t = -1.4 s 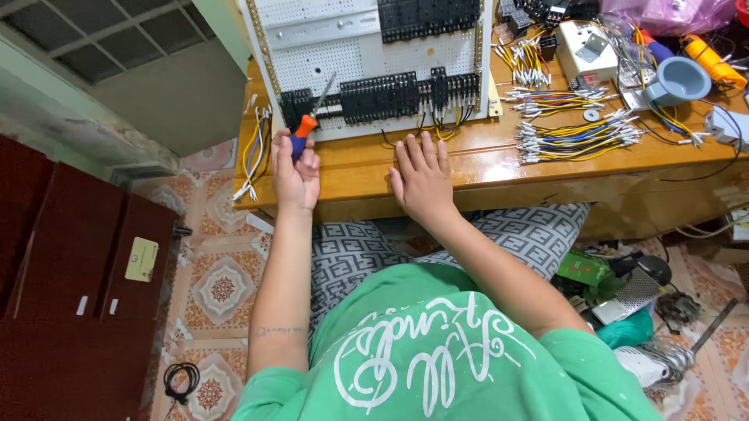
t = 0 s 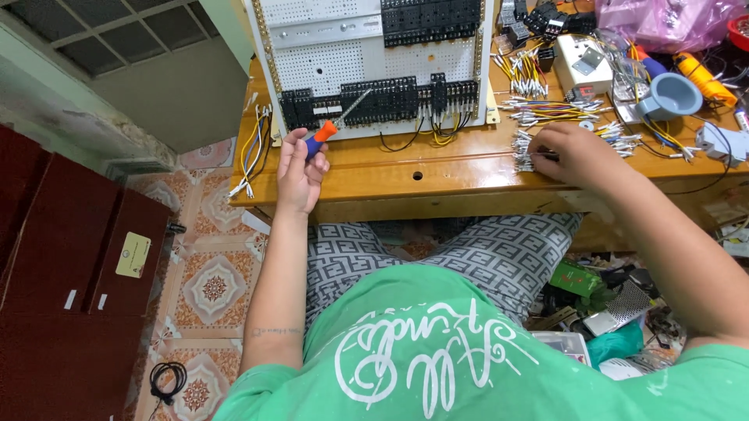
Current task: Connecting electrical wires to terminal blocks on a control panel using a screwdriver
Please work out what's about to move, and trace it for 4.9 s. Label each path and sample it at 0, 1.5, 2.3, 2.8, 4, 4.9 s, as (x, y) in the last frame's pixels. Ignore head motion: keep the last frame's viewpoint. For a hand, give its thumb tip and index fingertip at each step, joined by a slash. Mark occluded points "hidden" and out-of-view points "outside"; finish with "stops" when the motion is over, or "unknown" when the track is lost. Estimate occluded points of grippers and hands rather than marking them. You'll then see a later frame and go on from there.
orange and blue screwdriver: (328, 130) (402, 127) hidden hidden hidden (414, 116)
left hand: (301, 142)/(306, 132) (406, 142)/(403, 126) (423, 132)/(424, 128) (423, 149)/(420, 92) (439, 134)/(421, 78) (416, 118)/(417, 73)
right hand: (533, 158)/(533, 153) (416, 132)/(419, 131) (415, 129)/(415, 134) (409, 129)/(412, 131) (417, 131)/(415, 137) (411, 127)/(412, 135)

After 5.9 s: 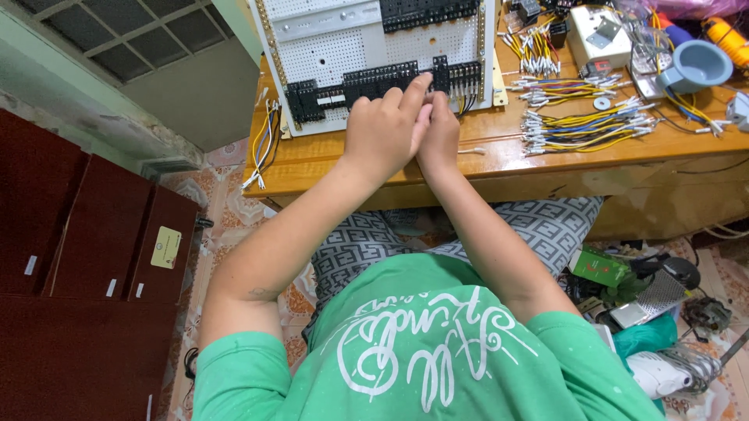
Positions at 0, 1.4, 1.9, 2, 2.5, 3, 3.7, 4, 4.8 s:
left hand: (430, 109)/(426, 73) (428, 108)/(446, 84) (406, 116)/(447, 70) (430, 106)/(431, 61) (424, 117)/(444, 87) (425, 116)/(454, 88) (432, 118)/(436, 95) (434, 125)/(436, 99) (424, 126)/(428, 110)

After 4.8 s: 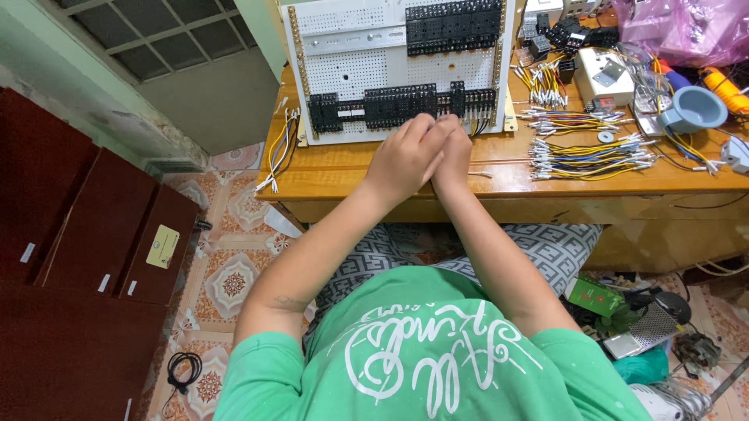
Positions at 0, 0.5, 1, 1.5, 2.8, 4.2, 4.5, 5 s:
orange and blue screwdriver: hidden (362, 138) (328, 141) (325, 141) (352, 137) (364, 129) (323, 153) hidden
white jumper wire: (473, 173) (473, 173) (421, 156) (393, 177) (388, 134) (388, 140) (383, 146) (417, 146)
left hand: (443, 143)/(449, 128) (340, 129)/(338, 122) (299, 140)/(296, 137) (295, 140)/(292, 137) (345, 140)/(343, 136) (370, 128)/(361, 129) (310, 119)/(306, 139) (375, 160)/(375, 148)
right hand: (432, 133)/(434, 130) (428, 139)/(430, 136) (417, 180)/(412, 177) (393, 180)/(397, 176) (393, 141)/(392, 144) (392, 143)/(392, 144) (385, 150)/(384, 156) (378, 160)/(374, 160)

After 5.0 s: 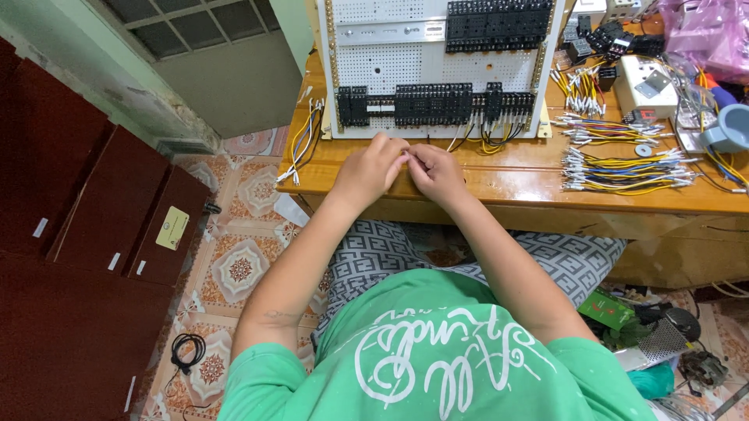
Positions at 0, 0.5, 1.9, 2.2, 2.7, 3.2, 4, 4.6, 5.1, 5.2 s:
white jumper wire: (449, 147) (449, 147) (446, 146) (449, 144) (447, 144) (446, 144) (408, 153) (412, 131) stops
left hand: (405, 159)/(407, 146) (392, 159)/(389, 157) (391, 158)/(391, 168) (392, 158)/(394, 167) (396, 162)/(398, 168) (397, 159)/(397, 169) (361, 137)/(364, 145) (381, 135)/(381, 148) stops
right hand: (406, 158)/(403, 158) (406, 160)/(400, 158) (400, 156)/(400, 156) (402, 157)/(402, 156) (405, 158)/(403, 159) (406, 162)/(401, 160) (402, 152)/(416, 156) (413, 140)/(416, 141) stops

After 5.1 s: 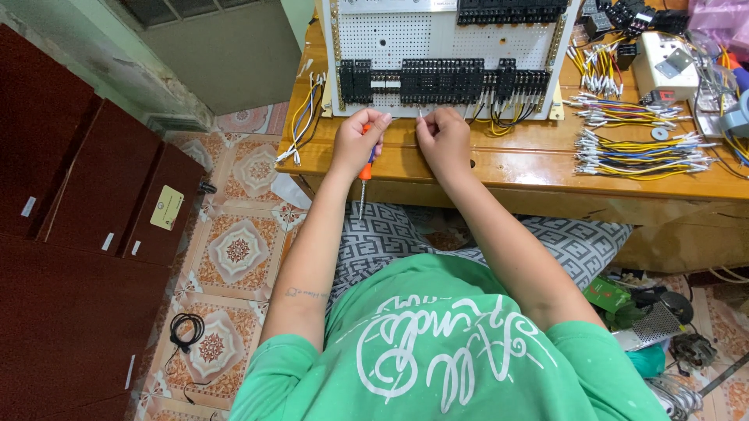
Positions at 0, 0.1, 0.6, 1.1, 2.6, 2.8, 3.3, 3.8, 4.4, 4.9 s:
left hand: (388, 116)/(389, 126) (388, 116)/(389, 126) (387, 117)/(389, 126) (377, 128)/(386, 112) (430, 105)/(412, 71) (419, 121)/(438, 63) (440, 122)/(430, 58) (427, 112)/(418, 74) (432, 109)/(420, 78) (424, 118)/(439, 88)

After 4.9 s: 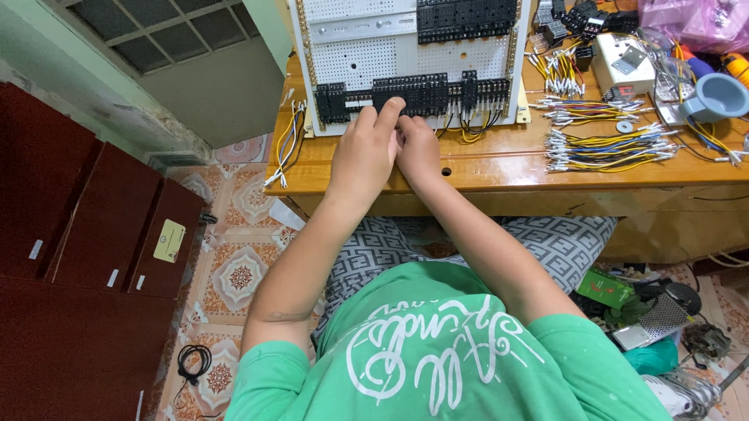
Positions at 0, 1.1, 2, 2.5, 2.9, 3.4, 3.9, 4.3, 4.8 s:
white jumper wire: hidden (451, 136) (424, 156) stops
black jumper wire: hidden hidden hidden hidden hidden (507, 83) (452, 150) (453, 175) (466, 172)
left hand: (391, 131)/(400, 102) (409, 139)/(405, 116) (355, 143)/(359, 140) (359, 143)/(361, 141) (361, 145)/(363, 144) (362, 146)/(364, 144) stops
right hand: (396, 132)/(396, 133) (404, 148)/(407, 151) (556, 130)/(559, 127) (553, 122)/(553, 114) (593, 59)/(582, 54) (518, 45)/(514, 28) (466, 111)/(471, 98) (447, 132)/(450, 122) (456, 134)/(459, 130)

